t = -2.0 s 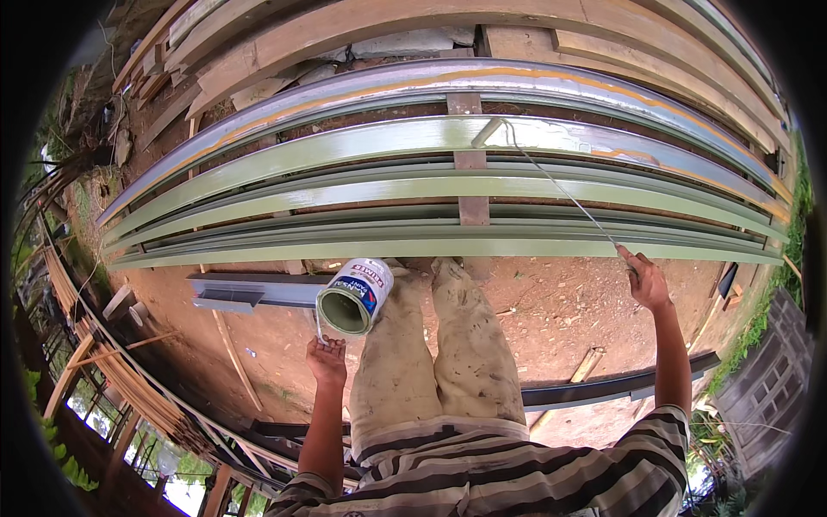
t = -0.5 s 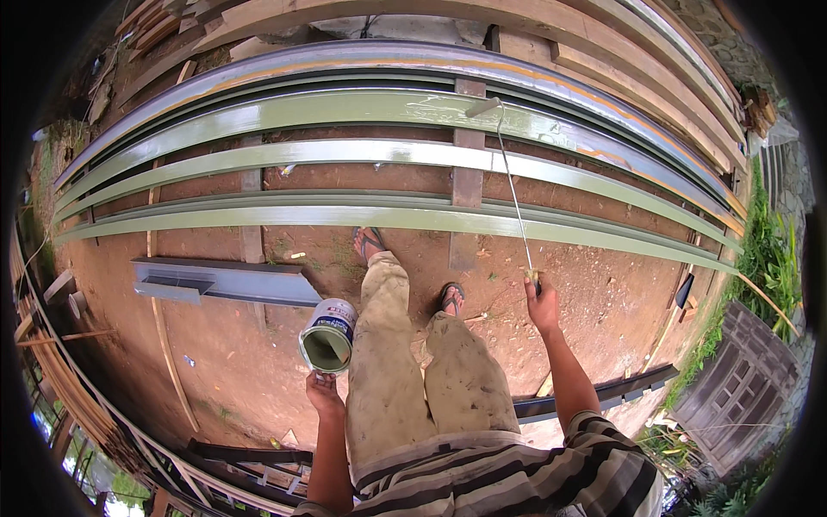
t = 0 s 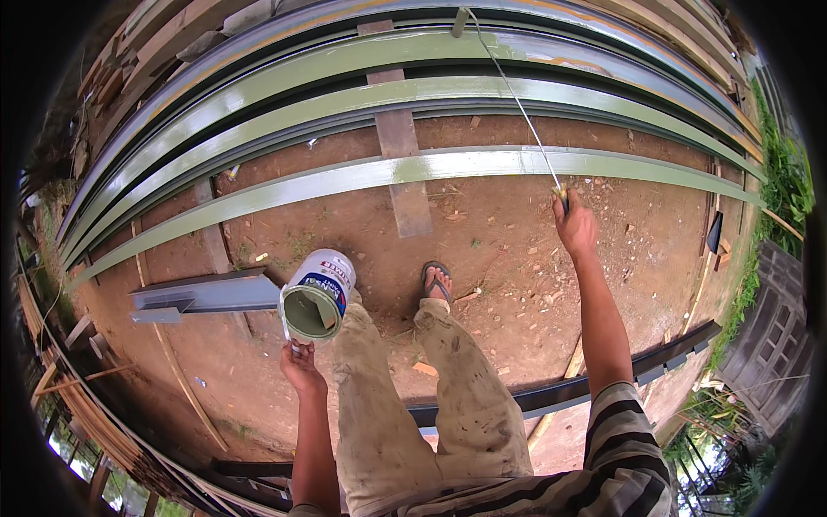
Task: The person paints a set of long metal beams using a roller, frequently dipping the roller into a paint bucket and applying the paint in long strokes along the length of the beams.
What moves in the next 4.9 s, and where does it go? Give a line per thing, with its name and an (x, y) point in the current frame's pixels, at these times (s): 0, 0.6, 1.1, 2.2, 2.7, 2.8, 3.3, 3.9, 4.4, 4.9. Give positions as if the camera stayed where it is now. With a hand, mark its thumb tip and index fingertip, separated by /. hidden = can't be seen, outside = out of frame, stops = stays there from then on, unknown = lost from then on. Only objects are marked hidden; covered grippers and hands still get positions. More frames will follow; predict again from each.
long-handled paint roller: (523, 111) (527, 112) (391, 93) (362, 104) (238, 129) (236, 131) (146, 175) (120, 201) (187, 150) (394, 80)
open can of green paint: (318, 296) (341, 266) stops
left hand: (286, 342)/(294, 341) (333, 276)/(339, 278) (361, 304)/(356, 293) (355, 391)/(351, 382) (330, 384)/(329, 374) (327, 382)/(325, 372) (320, 380)/(321, 371) (311, 372)/(314, 365) (318, 368)/(319, 363) (409, 359)/(396, 354)
right hand: (556, 197)/(568, 200) (563, 203)/(575, 206) (469, 160)/(487, 157) (425, 176)/(444, 174) (304, 172)/(319, 162) (297, 179)/(310, 170) (188, 191)/(197, 178) (154, 207)/(147, 187) (249, 180)/(241, 147) (485, 153)/(481, 117)

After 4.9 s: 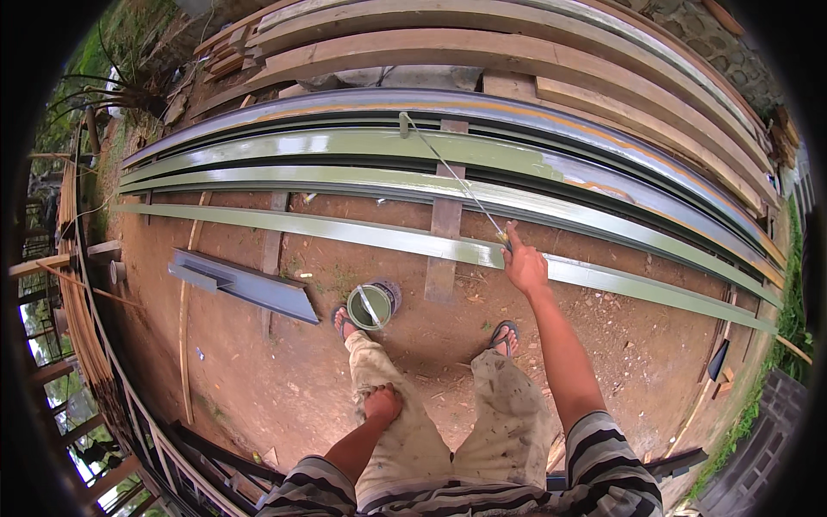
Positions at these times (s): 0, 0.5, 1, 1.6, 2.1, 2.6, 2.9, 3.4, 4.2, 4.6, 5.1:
long-handled paint roller: (457, 178) (599, 222) (569, 213) (634, 235) (676, 253) (617, 226) (604, 228) (573, 217) (526, 194) (467, 169) (320, 120)
left hand: (398, 396)/(389, 389) (505, 399)/(499, 385) (492, 379)/(484, 370) (535, 378)/(524, 372) (588, 357)/(575, 351) (560, 359)/(545, 350) (546, 352)/(532, 343) (547, 344)/(532, 338) (535, 338)/(520, 336) (518, 337)/(507, 337) (510, 336)/(500, 338)
right hand: (505, 252)/(512, 224) (623, 311)/(631, 285) (607, 295)/(612, 264) (663, 312)/(669, 287) (710, 307)/(711, 285) (671, 277)/(664, 254) (665, 283)/(660, 259) (635, 270)/(626, 243) (606, 238)/(593, 211) (535, 198)/(514, 170) (359, 121)/(365, 129)

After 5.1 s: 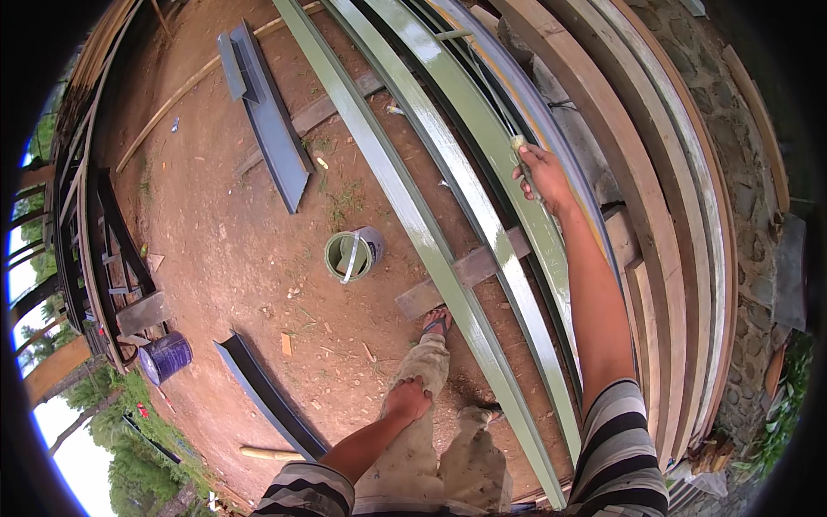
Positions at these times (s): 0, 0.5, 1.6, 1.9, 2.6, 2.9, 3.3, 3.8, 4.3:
long-handled paint roller: (495, 98) (510, 132) (574, 371) (570, 363) (569, 255) (522, 114) (432, 0) outside (412, 24)
left hand: (427, 392)/(418, 382) (433, 395)/(423, 383) (333, 480)/(332, 475) (301, 484)/(306, 482) (251, 446)/(256, 443) (216, 417)/(226, 416) (231, 445)/(240, 445) (260, 475)/(269, 477) (236, 434)/(244, 435)
right hand: (521, 148)/(514, 153) (538, 175)/(529, 180) (592, 408)/(584, 409) (578, 408)/(572, 413) (587, 318)/(591, 303) (573, 170)/(573, 161) (467, 20)/(472, 24) outside (430, 65)/(440, 65)

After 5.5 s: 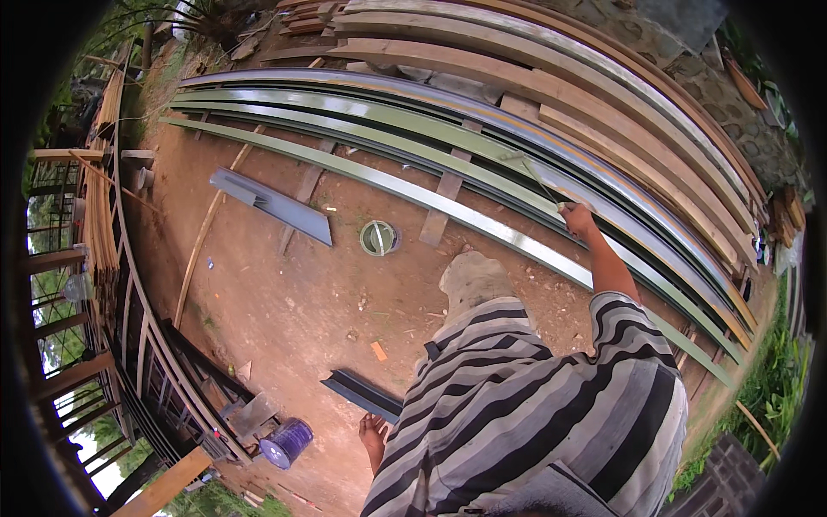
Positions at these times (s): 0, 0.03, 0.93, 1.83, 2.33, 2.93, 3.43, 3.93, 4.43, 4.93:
long-handled paint roller: (540, 184) (539, 184) (590, 209) (553, 182) (436, 139) (374, 129) (388, 132) (452, 149) (347, 113) (395, 125)
left hand: (368, 415)/(371, 413) (373, 415)/(376, 413) (418, 386)/(422, 391) (431, 369)/(433, 370) (408, 354)/(411, 356) (417, 356)/(424, 359) (424, 349)/(431, 353) (431, 335)/(437, 338) (423, 353)/(429, 356) (418, 331)/(424, 334)
right hand: (561, 207)/(561, 204) (559, 207)/(560, 203) (617, 244)/(617, 237) (583, 217)/(582, 209) (461, 164)/(463, 159) (391, 151)/(396, 146) (405, 151)/(413, 147) (478, 175)/(483, 168) (357, 134)/(364, 132) (421, 154)/(424, 140)

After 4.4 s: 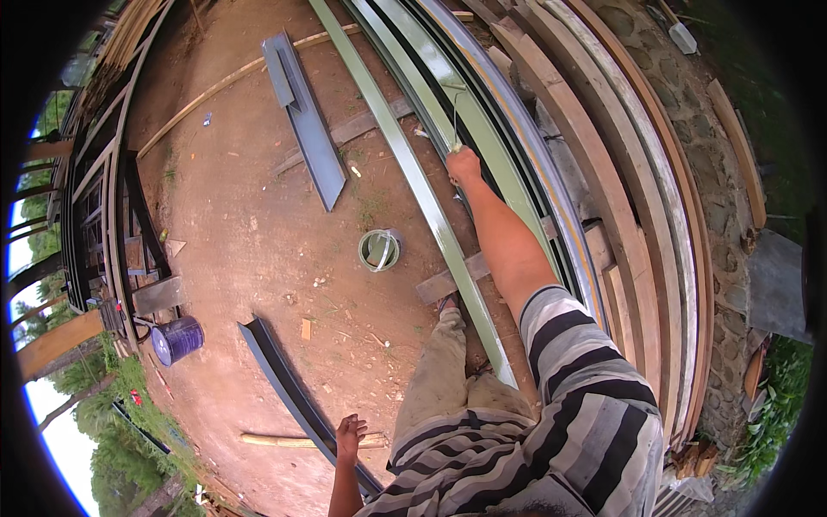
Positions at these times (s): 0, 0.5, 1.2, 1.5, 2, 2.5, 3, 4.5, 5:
long-handled paint roller: (455, 123) (491, 185) (560, 370) (576, 430) (573, 399) (575, 405) (576, 421) (595, 408) (583, 391)
left hand: (357, 418)/(359, 417) (365, 400)/(367, 398) (396, 425)/(392, 419) (397, 448)/(393, 439) (410, 447)/(403, 436) (382, 446)/(378, 437) (382, 454)/(379, 443) (371, 435)/(366, 426) (373, 417)/(371, 410)
right hand: (446, 155)/(454, 157) (489, 239)/(503, 224) (540, 418)/(551, 405) (562, 462)/(570, 453) (561, 434)/(564, 426) (565, 438)/(568, 429) (563, 449)/(569, 439) (592, 441)/(597, 432) (570, 438)/(580, 425)

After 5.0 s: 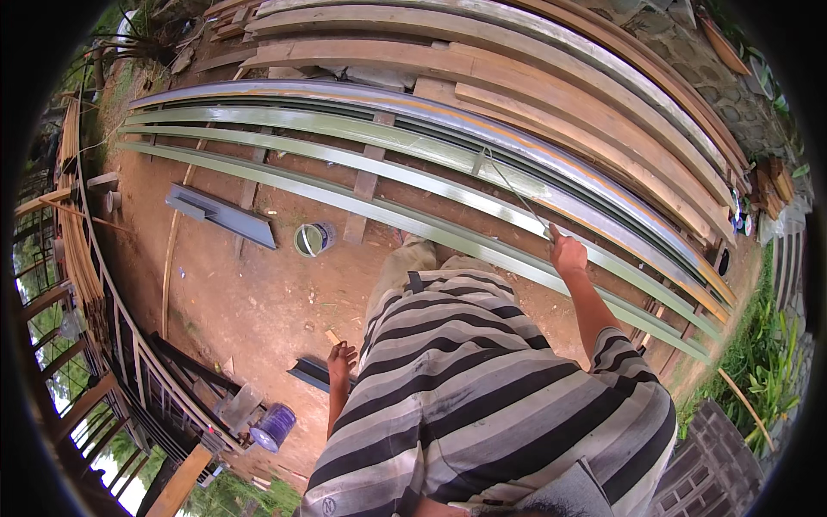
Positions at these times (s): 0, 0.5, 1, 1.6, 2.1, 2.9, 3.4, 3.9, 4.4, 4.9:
long-handled paint roller: (514, 193) (501, 205) (601, 223) (547, 164) (440, 122) (391, 133) (521, 178) (602, 231) (594, 261) (594, 244)
left hand: (344, 342)/(347, 340) (349, 317)/(351, 316) (378, 328)/(379, 327) (373, 344)/(374, 342) (372, 366)/(377, 364) (343, 347)/(349, 345) (365, 337)/(367, 334) (388, 347)/(389, 344) (387, 337)/(386, 333) (378, 325)/(380, 322)
right hand: (551, 246)/(552, 226) (523, 256)/(527, 240) (623, 262)/(628, 251) (587, 194)/(585, 178) (481, 132)/(483, 120) (429, 141)/(433, 129) (563, 195)/(562, 179) (636, 255)/(637, 242) (601, 289)/(602, 301) (606, 274)/(608, 264)

